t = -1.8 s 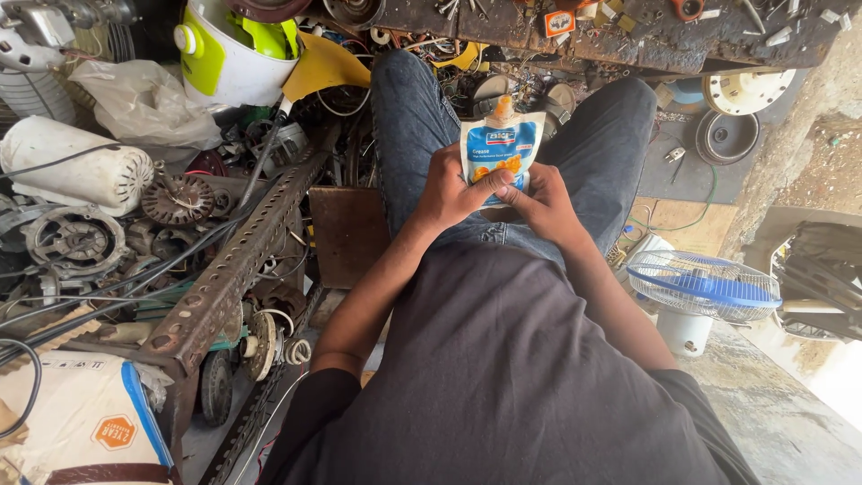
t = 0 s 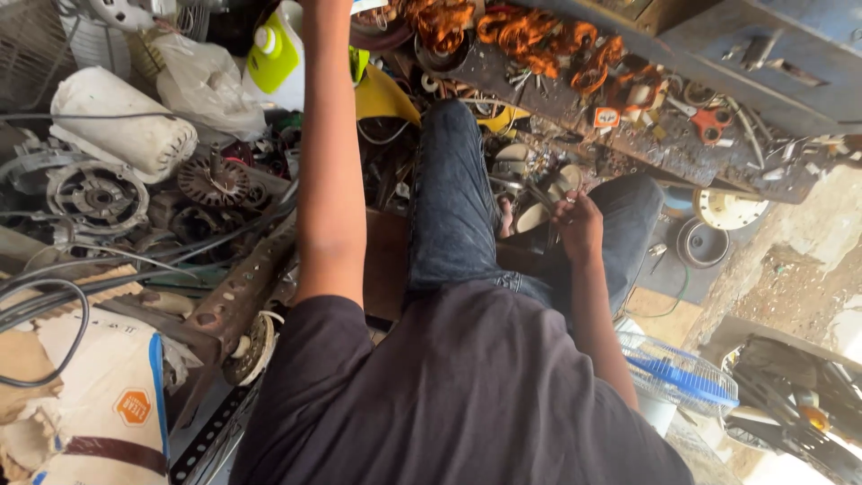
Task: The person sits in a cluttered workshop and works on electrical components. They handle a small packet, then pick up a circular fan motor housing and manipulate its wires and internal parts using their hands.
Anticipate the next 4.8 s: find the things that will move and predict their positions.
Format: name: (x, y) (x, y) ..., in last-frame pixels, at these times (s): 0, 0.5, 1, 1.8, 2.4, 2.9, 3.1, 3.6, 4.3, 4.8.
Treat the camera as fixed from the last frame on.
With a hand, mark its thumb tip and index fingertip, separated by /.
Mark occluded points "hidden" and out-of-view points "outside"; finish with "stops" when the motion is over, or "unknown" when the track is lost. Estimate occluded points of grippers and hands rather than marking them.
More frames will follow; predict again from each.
right hand: (583, 195)/(571, 195) (574, 195)/(565, 195) (572, 194)/(563, 193) (553, 191)/(547, 186) (546, 187)/(540, 186) (549, 189)/(544, 185) (551, 187)/(545, 184) (549, 190)/(543, 185) (578, 223)/(531, 219) (537, 212)/(541, 198)

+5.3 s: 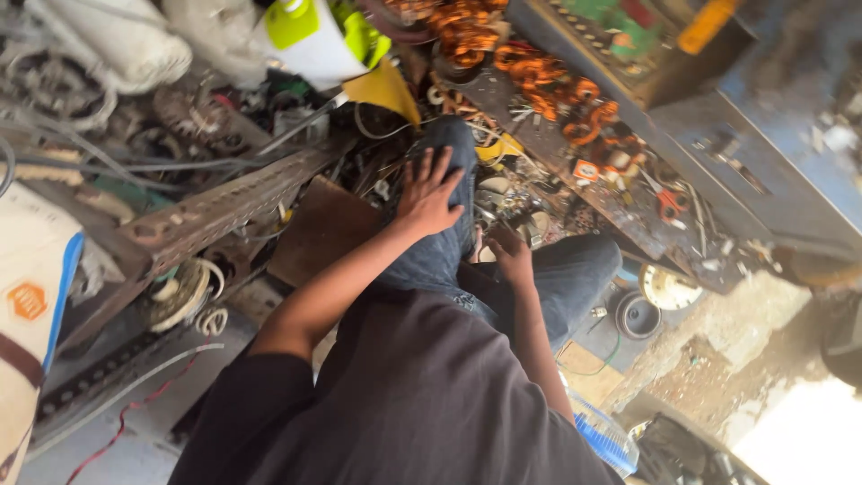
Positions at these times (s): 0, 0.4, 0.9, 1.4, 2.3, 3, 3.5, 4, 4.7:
left hand: (461, 209)/(460, 167) (462, 201)/(461, 159) (462, 198)/(459, 153) (461, 201)/(460, 158) (476, 183)/(460, 140) (470, 178)/(460, 141) (471, 186)/(462, 150) (475, 184)/(475, 156) (544, 239)/(547, 228)
right hand: (492, 241)/(494, 229) (490, 238)/(493, 228) (485, 228)/(482, 217) (479, 203)/(477, 194) (500, 227)/(498, 218) (489, 222)/(489, 209) (493, 233)/(493, 223) (502, 236)/(505, 223) (500, 247)/(505, 230)

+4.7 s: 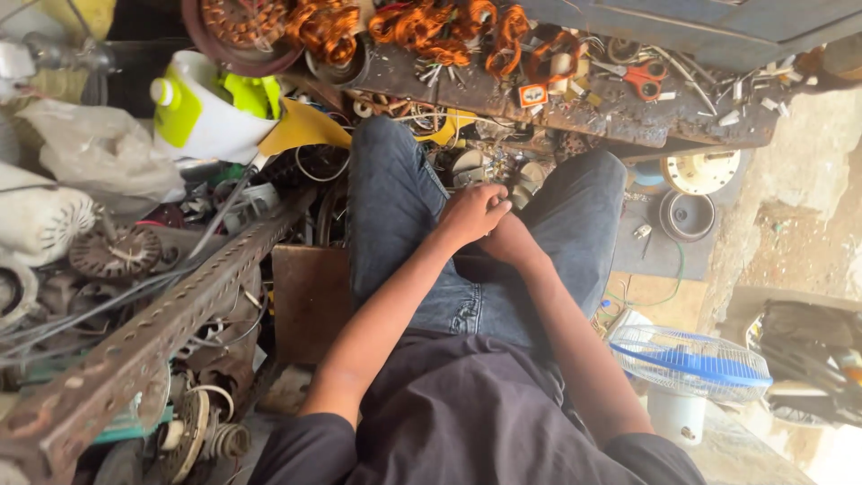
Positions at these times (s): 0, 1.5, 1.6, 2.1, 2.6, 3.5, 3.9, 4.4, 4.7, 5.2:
left hand: (510, 205)/(507, 191) (499, 189)/(495, 181) (498, 189)/(494, 182) (486, 192)/(479, 185) (501, 212)/(503, 186) (498, 201)/(497, 180) (495, 192)/(495, 168) (492, 195)/(494, 162) (489, 182)/(482, 145) (488, 183)/(486, 143)
right hand: (477, 233)/(472, 213) (469, 226)/(470, 213) (468, 225)/(468, 214) (470, 229)/(477, 218) (454, 253)/(465, 195) (456, 215)/(458, 174) (462, 219)/(457, 183) (468, 224)/(467, 183) (470, 223)/(461, 178) (470, 235)/(465, 195)

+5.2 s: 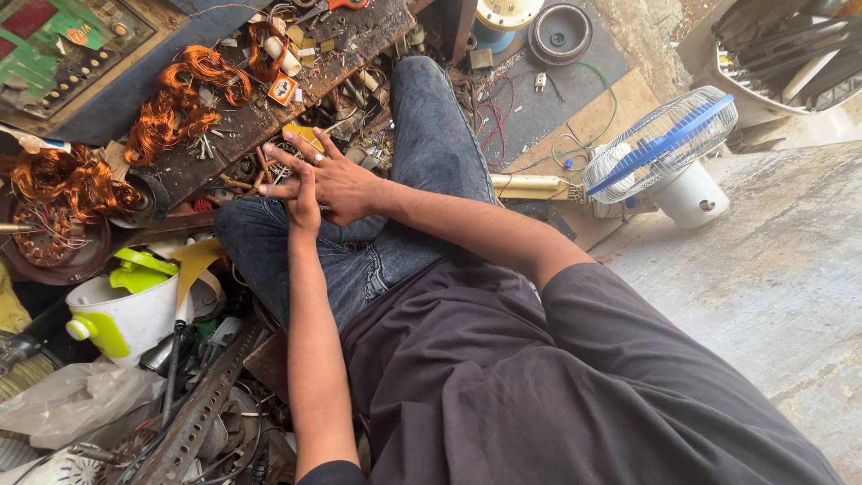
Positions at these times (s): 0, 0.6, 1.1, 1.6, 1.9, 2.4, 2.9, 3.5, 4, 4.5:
left hand: (302, 167)/(285, 143) (315, 166)/(276, 145) (320, 166)/(315, 152) (331, 171)/(338, 164) (335, 163)/(345, 155) (323, 164)/(336, 176) (334, 160)/(341, 181) (312, 161)/(322, 163) (379, 53)/(369, 30) unknown
right hand: (323, 213)/(262, 194) (323, 214)/(260, 183) (315, 211)/(262, 183) (342, 216)/(313, 199) (335, 215)/(278, 184) (330, 208)/(283, 179) (337, 188)/(317, 171) (341, 184)/(324, 165) (423, 73)/(422, 69) (543, 33)/(554, 27)

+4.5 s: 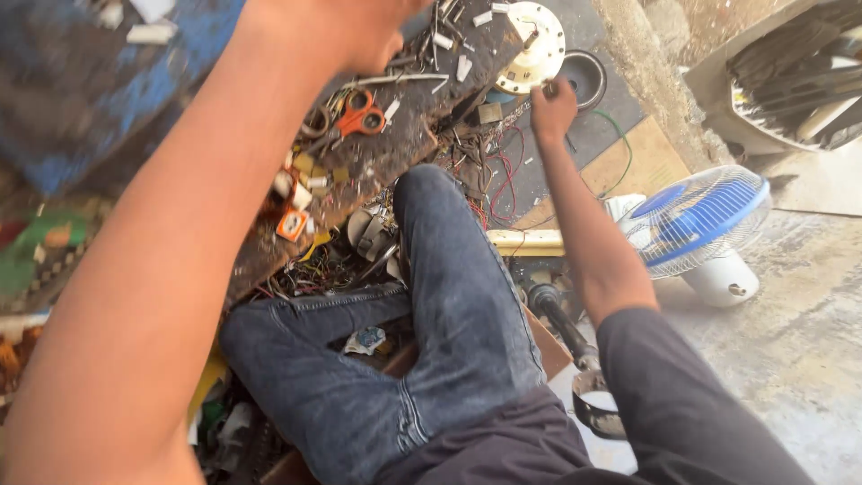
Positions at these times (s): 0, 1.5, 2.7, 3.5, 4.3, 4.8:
cream round fan motor housing: (528, 47) (560, 73) (285, 449) (300, 435) (309, 402) (293, 437)
right hand: (537, 85)/(548, 76) (572, 70)/(582, 67) (286, 479)/(285, 472) (307, 435)/(306, 427) (303, 376)/(321, 370) (264, 466)/(270, 423)

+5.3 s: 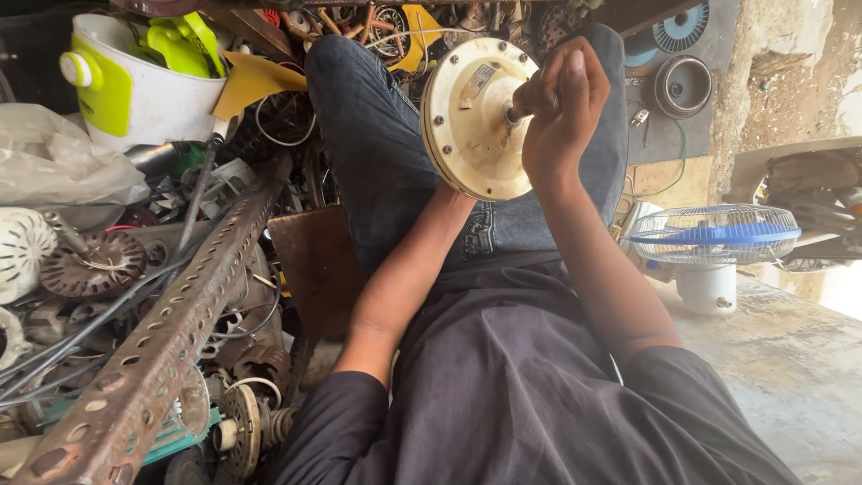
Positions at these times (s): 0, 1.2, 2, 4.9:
cream round fan motor housing: (485, 119) (494, 118) (502, 137) hidden
right hand: (581, 56)/(555, 85) (531, 117)/(519, 80) (518, 124)/(521, 103) unknown

